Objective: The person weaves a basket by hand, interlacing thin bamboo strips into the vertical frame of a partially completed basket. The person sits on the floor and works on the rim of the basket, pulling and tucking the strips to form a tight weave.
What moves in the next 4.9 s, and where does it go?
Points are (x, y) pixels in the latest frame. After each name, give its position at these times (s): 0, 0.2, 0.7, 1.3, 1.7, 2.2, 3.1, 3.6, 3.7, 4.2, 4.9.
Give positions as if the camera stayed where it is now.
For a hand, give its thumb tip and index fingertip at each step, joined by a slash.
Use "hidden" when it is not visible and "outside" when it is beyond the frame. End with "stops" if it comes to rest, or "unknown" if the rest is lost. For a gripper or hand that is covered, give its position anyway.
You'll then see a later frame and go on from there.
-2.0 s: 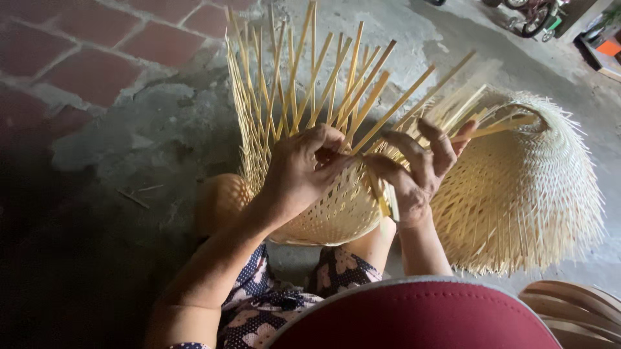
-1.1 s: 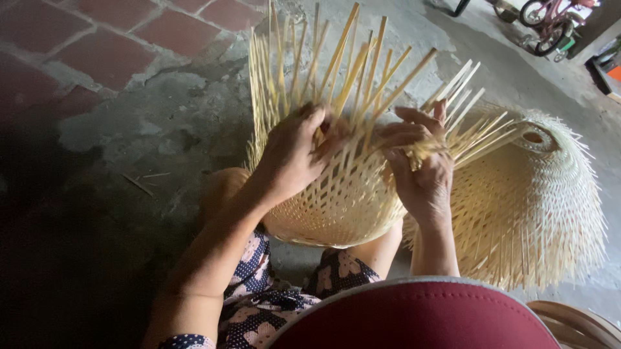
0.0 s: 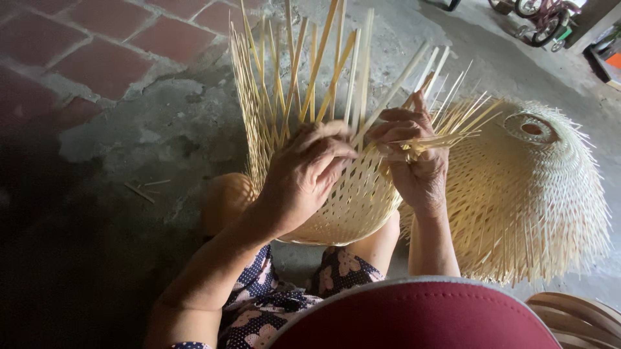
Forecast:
left hand: (347, 162)/(343, 148) (349, 154)/(347, 130) (354, 166)/(351, 158) (350, 158)/(345, 150) (349, 153)/(339, 155) (318, 126)/(309, 109) (347, 155)/(337, 153) (357, 167)/(355, 141) (360, 172)/(356, 155) (355, 179)/(353, 175) (347, 164)/(346, 166)
right hand: (378, 141)/(383, 141) (376, 143)/(378, 144) (375, 134)/(377, 122) (361, 140)/(363, 130) (361, 134)/(366, 117) (361, 126)/(357, 126) (383, 142)/(384, 130) (379, 145)/(389, 124) (376, 146)/(374, 129) (378, 143)/(367, 127) (356, 146)/(360, 132)

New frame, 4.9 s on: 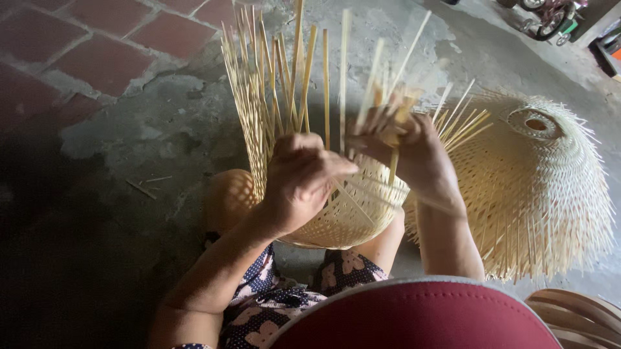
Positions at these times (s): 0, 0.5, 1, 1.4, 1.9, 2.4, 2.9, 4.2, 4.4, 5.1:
left hand: (348, 162)/(347, 164) (352, 162)/(351, 160) (339, 153)/(326, 161) (334, 147)/(332, 136) (316, 137)/(307, 132) (338, 160)/(326, 147) (340, 158)/(333, 141) (346, 158)/(343, 140) (342, 162)/(339, 147) (344, 154)/(339, 152)
right hand: (357, 144)/(362, 130) (354, 143)/(359, 115) (354, 135)/(358, 99) (352, 132)/(350, 132) (374, 140)/(381, 136) (380, 137)/(383, 134) (375, 132)/(379, 127) (368, 130)/(369, 128) (363, 141)/(368, 120) (368, 126)/(365, 120)

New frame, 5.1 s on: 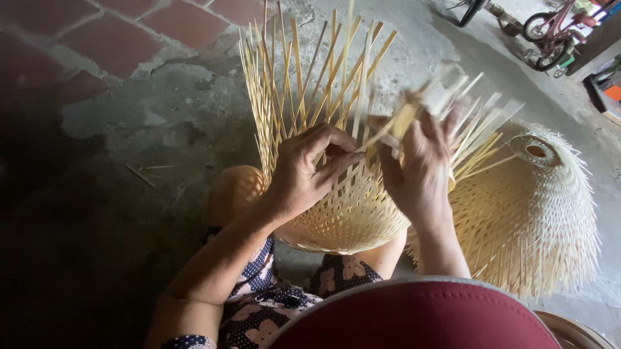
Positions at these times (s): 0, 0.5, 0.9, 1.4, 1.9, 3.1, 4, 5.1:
left hand: (356, 155)/(351, 153) (347, 140)/(349, 129) (325, 133)/(320, 125) (348, 158)/(336, 142) (356, 174)/(336, 158) (357, 164)/(352, 155) (363, 171)/(362, 174) (351, 164)/(348, 165)
right hand: (382, 129)/(380, 124) (381, 125)/(374, 122) (395, 136)/(395, 140) (389, 156)/(391, 131) (383, 157)/(390, 140) (366, 148)/(371, 140) (367, 143)/(369, 130) (350, 145)/(363, 106)

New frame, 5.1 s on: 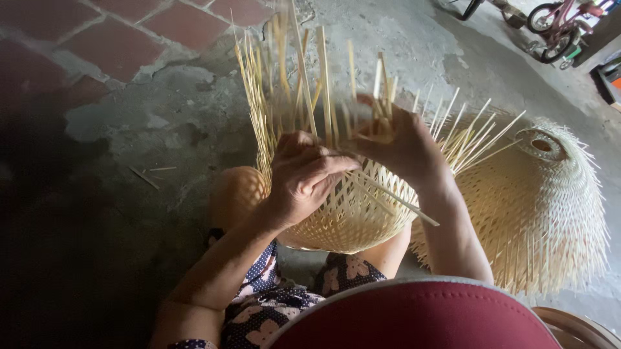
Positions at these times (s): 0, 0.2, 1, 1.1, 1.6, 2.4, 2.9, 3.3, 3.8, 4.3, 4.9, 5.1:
left hand: (353, 163)/(350, 165) (348, 156)/(343, 149) (344, 152)/(334, 145) (340, 153)/(327, 141) (364, 250)/(350, 176) (325, 142)/(320, 128) (348, 164)/(338, 153) (357, 179)/(350, 158) (357, 176)/(346, 168) (351, 169)/(343, 161) (348, 164)/(334, 169) (339, 159)/(335, 158)
right hand: (352, 145)/(365, 105) (368, 134)/(369, 126) (356, 137)/(354, 122) (353, 128)/(354, 117) (357, 115)/(353, 119) (441, 151)/(428, 147) (402, 136)/(399, 131) (399, 144)/(399, 136) (377, 154)/(380, 138) (368, 141)/(371, 113) (346, 146)/(352, 116) (361, 144)/(362, 139)

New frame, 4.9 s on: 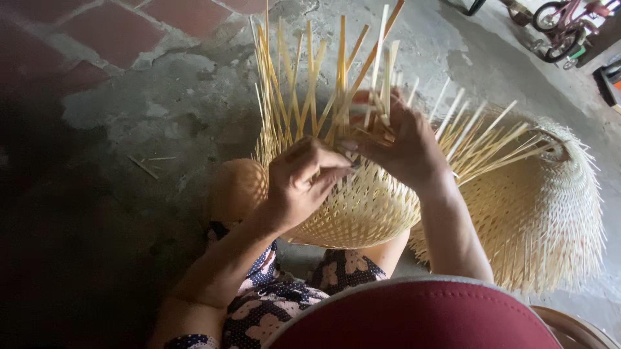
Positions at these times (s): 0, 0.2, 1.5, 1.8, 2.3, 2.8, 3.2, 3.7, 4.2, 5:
left hand: (351, 162)/(337, 167) (342, 156)/(338, 156) (351, 169)/(343, 145) (359, 176)/(349, 158) (355, 168)/(340, 157) (351, 159)/(344, 151) (349, 164)/(344, 159) (341, 152)/(331, 149) (332, 143)/(335, 135) (356, 158)/(352, 150)
right hand: (349, 144)/(356, 114) (364, 143)/(365, 137) (391, 140)/(393, 143) (384, 152)/(383, 134) (379, 144)/(392, 137) (369, 143)/(374, 139) (354, 145)/(355, 134) (363, 131)/(364, 118) (361, 132)/(361, 131) (422, 169)/(421, 157)

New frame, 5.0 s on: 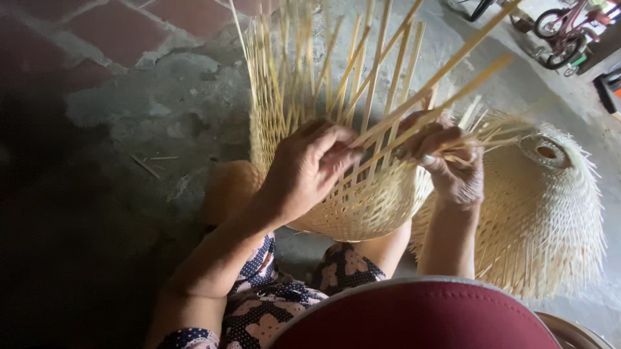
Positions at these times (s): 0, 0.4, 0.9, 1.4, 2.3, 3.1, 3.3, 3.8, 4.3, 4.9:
partially woven bamboo basket: (345, 166) (353, 160) (360, 165) (360, 163) (354, 164) (353, 163) (353, 163) (357, 164) stops
left hand: (363, 152)/(359, 144) (377, 170)/(381, 149) (381, 174)/(371, 164) (378, 161)/(366, 154) (364, 159)/(359, 154) (351, 159)/(344, 147) (360, 166)/(357, 140) (370, 155)/(362, 116) (359, 152)/(362, 131) (365, 145)/(373, 125)
right hand: (429, 165)/(428, 152) (418, 134)/(425, 126) (406, 156)/(415, 148) (401, 144)/(414, 135) (378, 139)/(381, 135) (434, 156)/(439, 150) (413, 134)/(416, 133) (407, 126)/(415, 125) (405, 125)/(410, 126) (403, 122)/(405, 120)

